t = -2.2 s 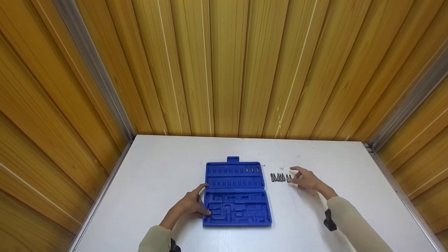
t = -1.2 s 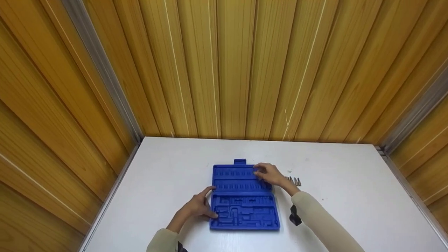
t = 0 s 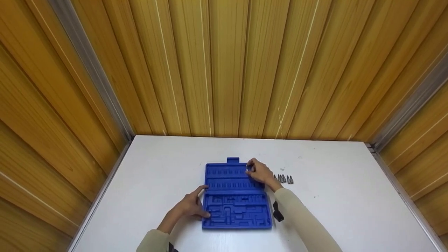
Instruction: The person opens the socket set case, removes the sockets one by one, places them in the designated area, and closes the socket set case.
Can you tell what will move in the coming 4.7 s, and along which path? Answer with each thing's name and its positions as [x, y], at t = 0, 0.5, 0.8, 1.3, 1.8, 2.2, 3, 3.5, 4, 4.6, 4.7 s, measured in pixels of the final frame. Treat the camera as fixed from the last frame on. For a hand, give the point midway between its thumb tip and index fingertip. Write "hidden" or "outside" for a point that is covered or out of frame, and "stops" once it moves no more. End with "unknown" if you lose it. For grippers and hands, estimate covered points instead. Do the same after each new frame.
small metal bit socket: [248, 169] [250, 168] [251, 168] [253, 167] [264, 164] [270, 164] [288, 165] [295, 173] [296, 179] stops
right hand: [251, 171] [251, 173] [252, 172] [257, 168] [267, 164] [273, 165] [290, 168] [298, 176] [299, 181] [300, 180] [298, 178]

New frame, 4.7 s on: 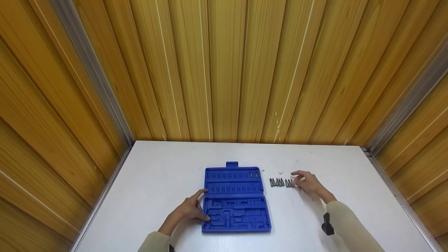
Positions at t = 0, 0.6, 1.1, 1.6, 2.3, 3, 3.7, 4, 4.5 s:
small metal bit socket: [251, 175] [251, 175] hidden hidden hidden [269, 172] [303, 176] [304, 179] [298, 183]
right hand: [296, 181] [271, 174] [253, 176] [254, 176] [255, 176] [272, 174] [304, 178] [306, 182] [300, 185]

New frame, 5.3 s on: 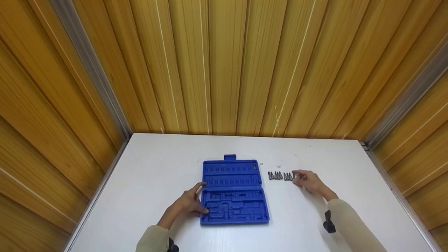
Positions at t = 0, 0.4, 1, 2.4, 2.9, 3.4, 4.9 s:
small metal bit socket: [255, 168] [255, 168] [255, 168] [257, 165] [257, 165] hidden [289, 165]
right hand: [297, 180] [298, 178] [279, 170] [258, 168] [257, 168] [258, 169] [291, 167]

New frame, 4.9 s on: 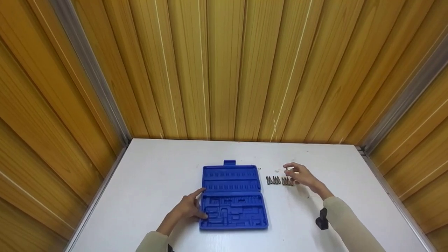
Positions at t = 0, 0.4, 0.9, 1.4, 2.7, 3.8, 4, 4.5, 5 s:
blue plastic socket case: [232, 196] [232, 196] [232, 196] [232, 196] [232, 196] [233, 197] [233, 196] [228, 194] [229, 184]
small metal bit socket: [286, 170] [295, 173] [299, 175] [297, 181] stops
left hand: [209, 206] [209, 205] [209, 205] [208, 205] [209, 206] [203, 184] [207, 183] [201, 172] [204, 165]
right hand: [288, 171] [296, 175] [301, 178] [299, 184] [300, 185] [258, 177] [259, 176] [259, 167] [257, 162]

